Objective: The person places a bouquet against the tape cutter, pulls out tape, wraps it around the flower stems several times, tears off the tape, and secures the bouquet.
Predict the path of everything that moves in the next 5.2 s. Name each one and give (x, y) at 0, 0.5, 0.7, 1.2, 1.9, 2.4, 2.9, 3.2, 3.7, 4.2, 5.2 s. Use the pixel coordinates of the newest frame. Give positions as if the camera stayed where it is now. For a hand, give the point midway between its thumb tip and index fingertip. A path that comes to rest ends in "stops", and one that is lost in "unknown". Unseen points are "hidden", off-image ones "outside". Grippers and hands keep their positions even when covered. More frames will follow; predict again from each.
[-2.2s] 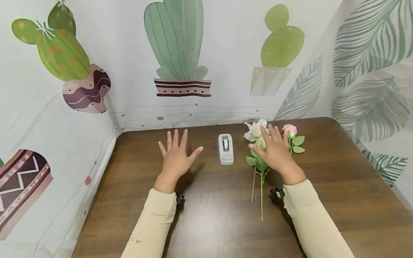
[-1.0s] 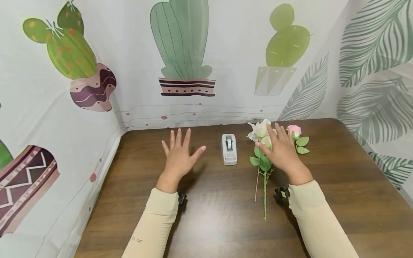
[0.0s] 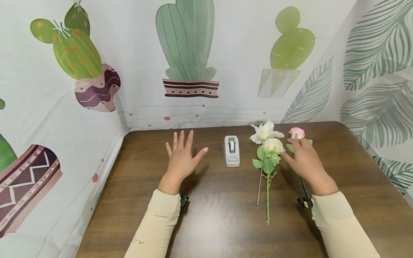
pink rose: (297, 136) (297, 136) (297, 136) (296, 153) (300, 154) (295, 145) (282, 139) (270, 138) (262, 134) (251, 135) (224, 143)
right hand: (279, 146) (288, 160) (290, 167) (294, 173) (297, 174) (292, 166) (280, 160) (273, 158) (262, 158) (251, 159) (232, 169)

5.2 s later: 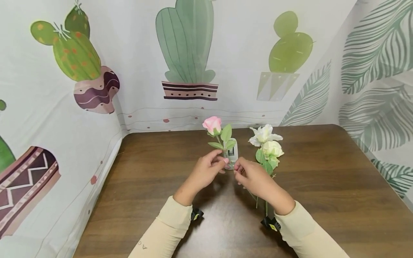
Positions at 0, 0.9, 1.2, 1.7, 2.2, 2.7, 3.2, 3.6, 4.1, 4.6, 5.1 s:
pink rose: (221, 145) (216, 146) stops
white iris flower: (263, 138) (263, 138) (263, 138) (263, 138) (263, 138) (264, 138) (263, 139) (261, 140) (256, 138) (252, 135) (248, 132)
left hand: (223, 157) (221, 156) (221, 155) (217, 152) stops
right hand: (230, 172) (224, 173) (229, 168) (243, 160) (251, 159) (254, 162) (255, 165) (256, 165) (258, 163) (255, 159) (250, 157)

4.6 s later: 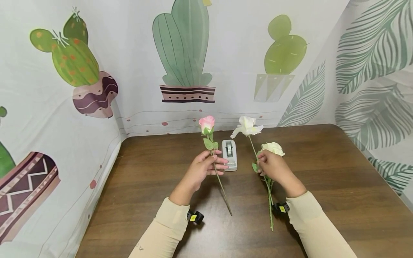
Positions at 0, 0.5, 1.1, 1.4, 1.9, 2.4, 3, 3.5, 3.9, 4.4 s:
pink rose: (211, 145) (213, 146) (219, 149) (223, 151) (223, 151) (217, 147) (214, 146) (215, 146) (213, 144) (212, 144)
white iris flower: (249, 135) (245, 133) (245, 130) (245, 130) (240, 130) (229, 132) (220, 135) (218, 136) (219, 136) (217, 134)
left hand: (215, 155) (216, 155) (222, 160) (225, 162) (225, 161) (222, 158) (220, 156) (223, 157) stops
right hand: (253, 160) (248, 158) (244, 154) (244, 154) (242, 156) (235, 162) (229, 167) (226, 169) (225, 168) (224, 163)

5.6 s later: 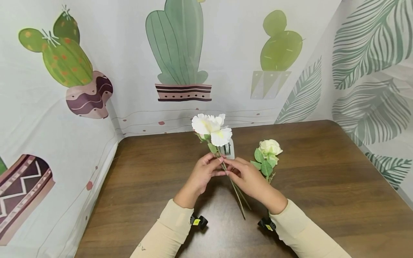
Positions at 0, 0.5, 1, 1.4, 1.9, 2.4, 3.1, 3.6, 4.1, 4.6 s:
pink rose: (211, 146) (208, 146) (206, 144) (200, 142) (195, 139) (195, 139) (195, 140) stops
white iris flower: (215, 135) (212, 133) (208, 132) (203, 131) (200, 128) (200, 127) (200, 128) (201, 129) stops
left hand: (219, 158) (216, 157) (214, 155) (209, 152) (206, 150) (205, 150) (205, 150) (206, 150) stops
right hand: (220, 165) (219, 164) (225, 161) (234, 154) (250, 147) (260, 160) (264, 179) stops

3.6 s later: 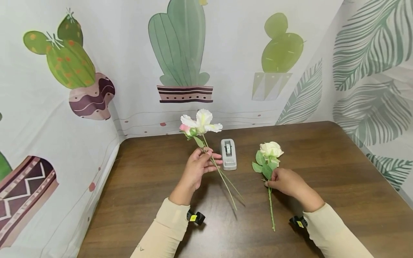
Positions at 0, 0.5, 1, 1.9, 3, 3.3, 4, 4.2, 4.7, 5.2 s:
pink rose: (197, 141) (199, 142) (199, 142) (200, 143) (204, 143) (205, 143) (207, 144) (208, 144) (195, 132) (195, 133)
white iris flower: (203, 130) (205, 131) (205, 131) (206, 131) (210, 131) (210, 131) (211, 131) (206, 128) (198, 126) (198, 128)
cream rose with leaves: (268, 169) (268, 170) (264, 167) (253, 162) (240, 153) (238, 149) (232, 144) (227, 146) (216, 149) (218, 150)
left hand: (208, 151) (209, 153) (210, 154) (211, 154) (214, 156) (215, 157) (217, 158) (218, 158) stops
right hand: (265, 184) (265, 184) (265, 181) (256, 176) (243, 166) (242, 162) (232, 158) (228, 160) (221, 161) (221, 163)

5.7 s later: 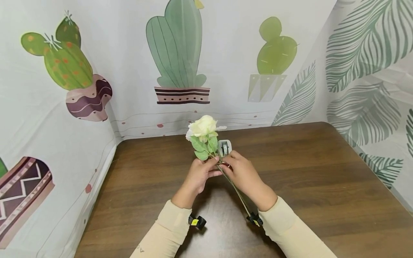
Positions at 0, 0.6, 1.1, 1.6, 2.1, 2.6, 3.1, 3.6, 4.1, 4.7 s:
pink rose: hidden hidden hidden hidden (168, 141) (171, 153) (166, 183) (162, 194) (161, 194) (165, 190)
white iris flower: (190, 134) (179, 134) (168, 133) (166, 136) (168, 134) (169, 142) (162, 169) (161, 183) (162, 180) (166, 177)
cream rose with leaves: (209, 147) (201, 144) (191, 141) (189, 141) (190, 141) (191, 147) (181, 167) (175, 174) (174, 175) (177, 172)
left hand: (215, 156) (208, 152) (202, 147) (201, 147) (204, 150) (222, 164) (219, 167) (215, 179) (215, 180) (218, 173)
right hand: (216, 165) (215, 161) (217, 169) (218, 166) (219, 159) (221, 163) (218, 175) (220, 182) (220, 181) (223, 176)

